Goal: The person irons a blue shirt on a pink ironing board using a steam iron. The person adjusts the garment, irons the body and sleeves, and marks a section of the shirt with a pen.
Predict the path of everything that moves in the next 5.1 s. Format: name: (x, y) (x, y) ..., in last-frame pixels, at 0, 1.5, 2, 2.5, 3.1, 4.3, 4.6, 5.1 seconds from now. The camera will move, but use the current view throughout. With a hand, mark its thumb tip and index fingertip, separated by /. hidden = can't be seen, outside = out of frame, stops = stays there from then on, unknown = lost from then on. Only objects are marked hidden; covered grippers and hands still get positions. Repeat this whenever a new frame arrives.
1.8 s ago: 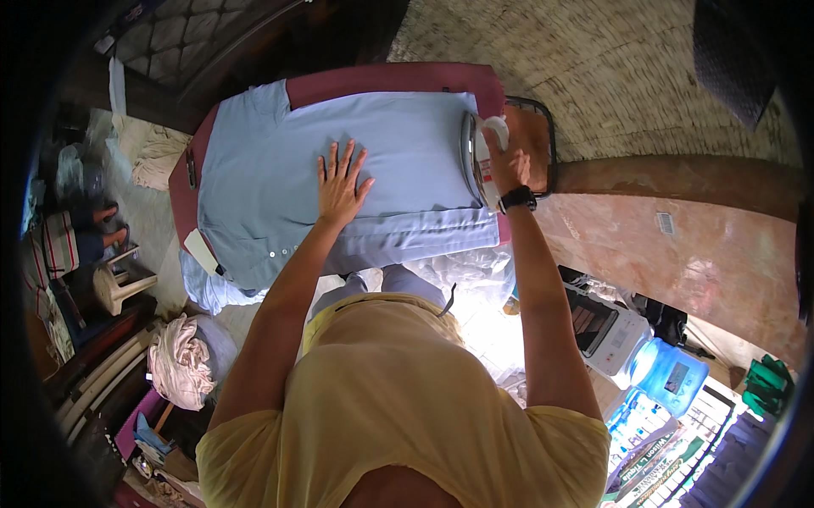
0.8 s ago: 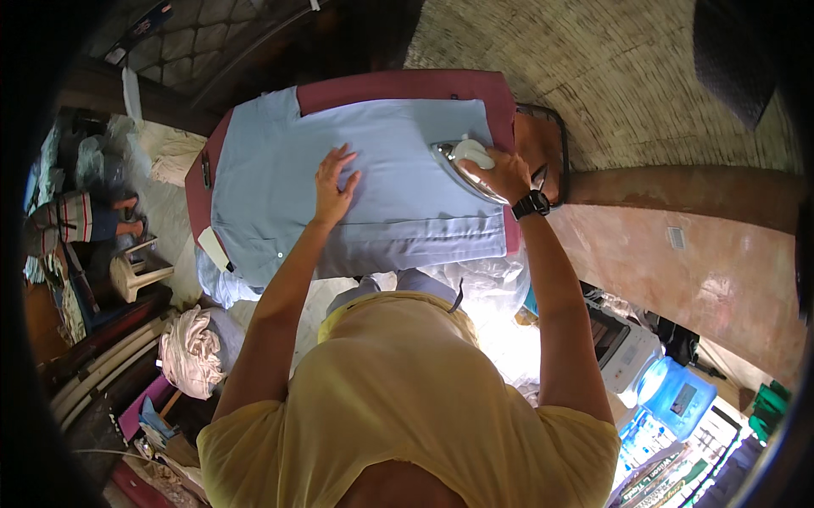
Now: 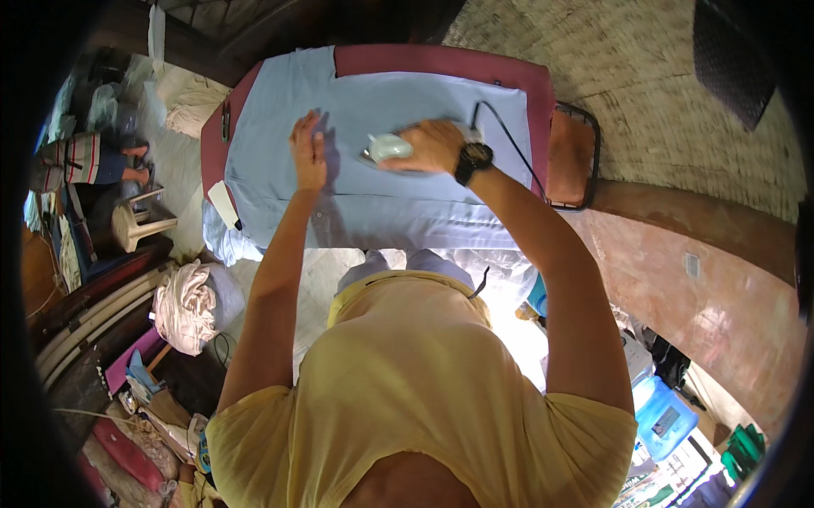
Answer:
white steam iron: (407, 150) (271, 189) (401, 159) (483, 160) (539, 164) (578, 166) (578, 173) (580, 177)
left hand: (321, 133)/(315, 115) (278, 202)/(274, 206) (329, 148)/(321, 126) (383, 144)/(375, 117) (388, 148)/(376, 118) (261, 226)/(247, 223) (252, 236)/(233, 242) (256, 235)/(248, 235)
right hand: (390, 168)/(409, 144) (265, 194)/(286, 165) (394, 159)/(419, 141) (476, 147)/(498, 151) (540, 139)/(548, 151) (585, 134)/(592, 153) (583, 141)/(591, 154) (542, 116)/(569, 112)

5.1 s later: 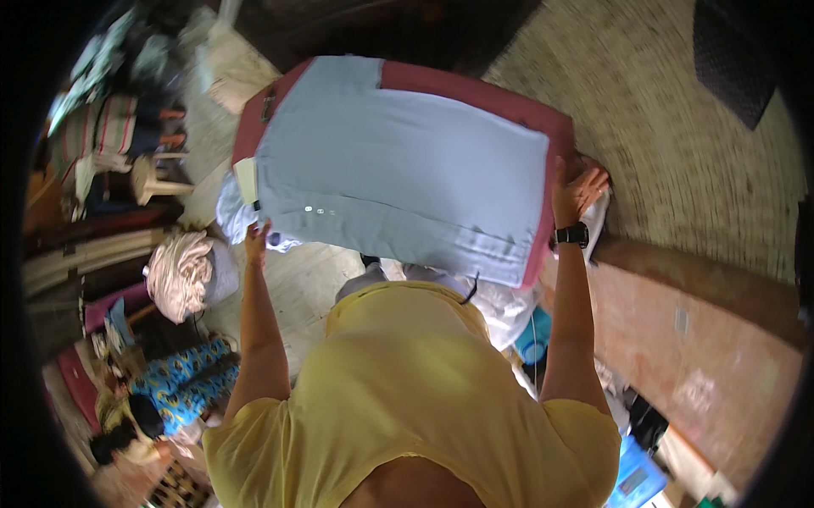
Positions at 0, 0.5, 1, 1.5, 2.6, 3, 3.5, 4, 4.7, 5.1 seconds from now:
light blue buttoned shirt: (397, 171) (387, 168) (408, 191) (347, 197) (371, 171) (380, 174) (386, 171) (379, 174) (363, 169) (367, 168)
left hand: (266, 224)/(258, 222) (300, 242)/(278, 227) (276, 254)/(274, 252) (164, 301)/(159, 302) (271, 115)/(268, 107) (377, 103)/(380, 84) (398, 90)/(397, 81) (422, 106)/(416, 95) (437, 209)/(449, 187) (438, 210)/(454, 187)
right hand: (554, 158)/(580, 158) (307, 95)/(299, 92) (384, 70)/(385, 70) (420, 111)/(416, 97) (516, 164)/(531, 149) (518, 189)/(535, 201) (544, 175)/(560, 180) (526, 177)/(537, 163) (550, 131)/(563, 125) (511, 160)/(505, 149)

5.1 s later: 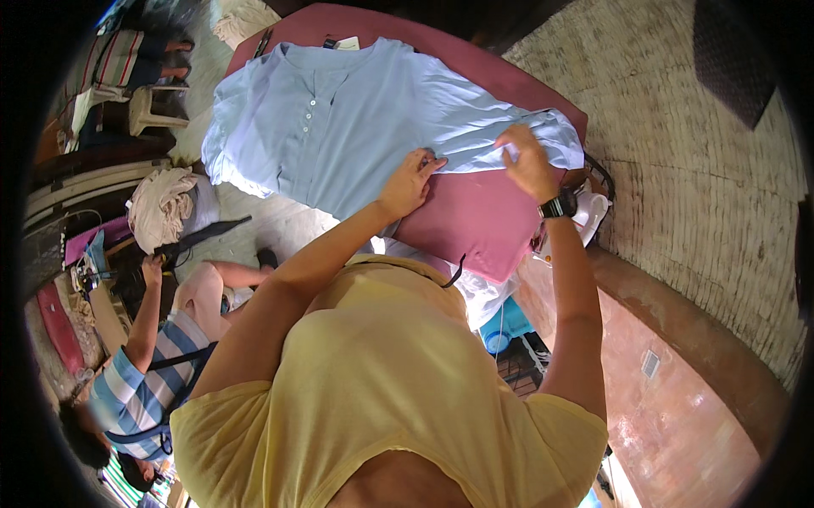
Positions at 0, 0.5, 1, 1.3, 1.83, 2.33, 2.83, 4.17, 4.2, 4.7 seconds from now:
white steam iron: (585, 218) (585, 218) (585, 218) (585, 218) (585, 218) (585, 218) (585, 218) (463, 133) (463, 132) (455, 112)
left hand: (423, 183)/(444, 162) (430, 189)/(451, 174) (447, 205)/(456, 187) (455, 209)/(461, 192) (431, 69)/(424, 54) (463, 128)/(476, 102) (427, 195)/(446, 182) (419, 75)/(417, 61) (415, 73)/(412, 59) (384, 48)/(375, 39)
right hand: (513, 147)/(509, 134) (518, 170)/(513, 162) (483, 142)/(489, 125) (508, 108)/(519, 101) (468, 139)/(482, 118) (461, 149)/(476, 123) (457, 168)/(473, 139) (443, 123)/(475, 131) (443, 119)/(475, 126) (440, 98)/(471, 102)

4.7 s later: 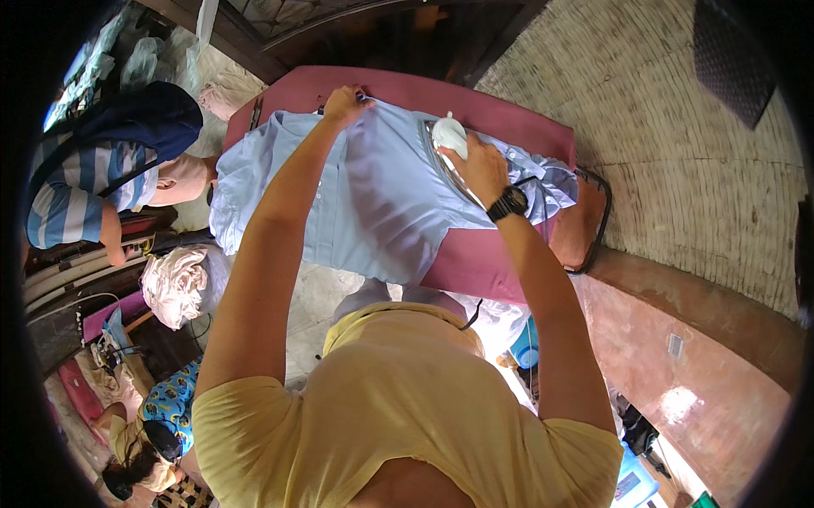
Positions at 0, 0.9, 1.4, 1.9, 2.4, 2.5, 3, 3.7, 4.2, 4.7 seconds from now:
white steam iron: (455, 157) (485, 215) (463, 161) (483, 240) (453, 190) (444, 169) (444, 158) (483, 236) (490, 178) (477, 173)
left hand: (375, 103)/(364, 95) (429, 140)/(425, 128) (423, 249)/(447, 226) (411, 133)/(415, 116) (421, 113)/(414, 104) (420, 102)/(413, 100) (417, 92)/(411, 91) (428, 115)/(419, 106) (427, 116)/(415, 109) (445, 238)/(448, 223)
right hand: (440, 147)/(467, 144) (469, 215)/(495, 206) (447, 150)/(476, 147) (470, 247)/(492, 229) (443, 185)/(468, 178) (435, 162)/(461, 160) (431, 145)/(460, 148) (473, 237)/(495, 230) (482, 146)/(504, 165) (465, 150)/(492, 156)

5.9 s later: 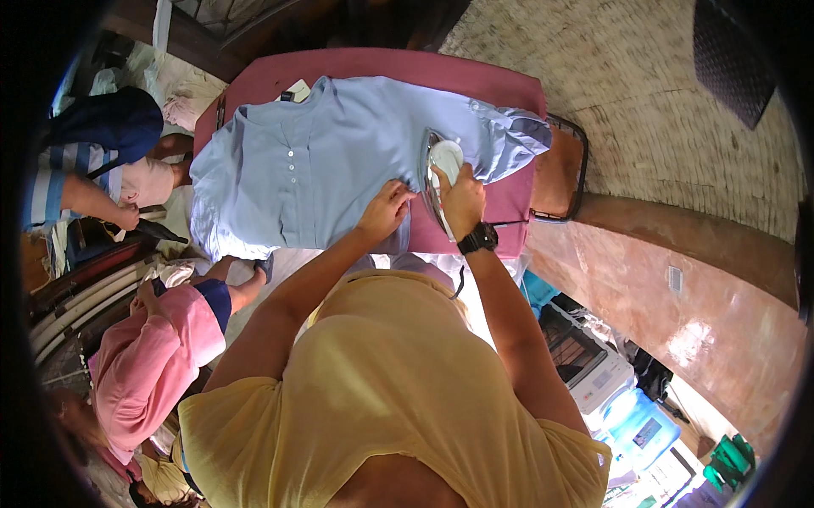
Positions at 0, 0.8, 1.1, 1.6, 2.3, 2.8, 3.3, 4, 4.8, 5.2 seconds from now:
white steam iron: (444, 180) (449, 149) (441, 138) (428, 137) (563, 173) (560, 175) (572, 188) (563, 184) stops
light blue buttoned shirt: (337, 163) (337, 163) (337, 163) (337, 163) (333, 183) (304, 203) (198, 331) (206, 439) (132, 279) (244, 214)
left hand: (403, 202)/(411, 193) (399, 143)/(397, 117) (357, 158)/(355, 142) (372, 104)/(372, 88) (352, 158)/(348, 162) (314, 170)/(318, 174) (149, 338)/(154, 297) (147, 507)/(141, 505) (92, 440)/(85, 436) (242, 437)/(225, 414)
right hand: (435, 168)/(460, 173) (436, 124)/(462, 132) (424, 117)/(451, 121) (416, 119)/(441, 121) (569, 149)/(579, 160) (565, 150)/(576, 160) (532, 133)/(553, 127) (278, 337)/(271, 326) outside outside

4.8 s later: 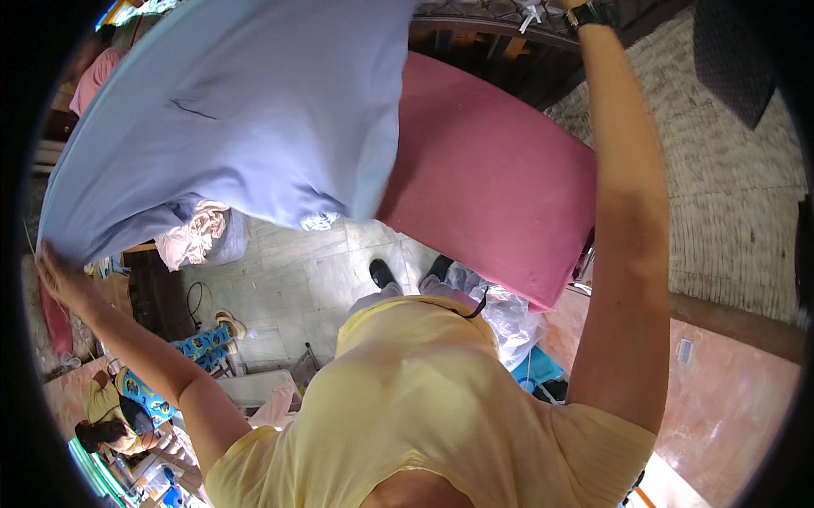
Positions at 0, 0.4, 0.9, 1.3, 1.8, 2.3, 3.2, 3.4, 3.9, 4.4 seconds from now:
light blue buttoned shirt: (248, 114) (412, 124) (429, 162) (428, 145) (433, 149) (446, 162) (442, 161) (424, 164) stops
left hand: (51, 249)/(46, 240) (223, 355)/(217, 323) (408, 308)/(404, 306) (470, 226)/(469, 214) (497, 229)/(500, 214) (518, 261)/(528, 244) (323, 197)/(303, 195) (298, 175)/(282, 182) (342, 218)/(348, 216) (329, 212)/(327, 206)
right hand: outside (603, 35)/(596, 13) (586, 148)/(585, 134) (539, 158)/(541, 144) (551, 142)/(554, 150) (556, 148)/(557, 152) (520, 225)/(523, 233) (519, 229)/(527, 231) (524, 233)/(522, 227) (519, 248)/(516, 240)

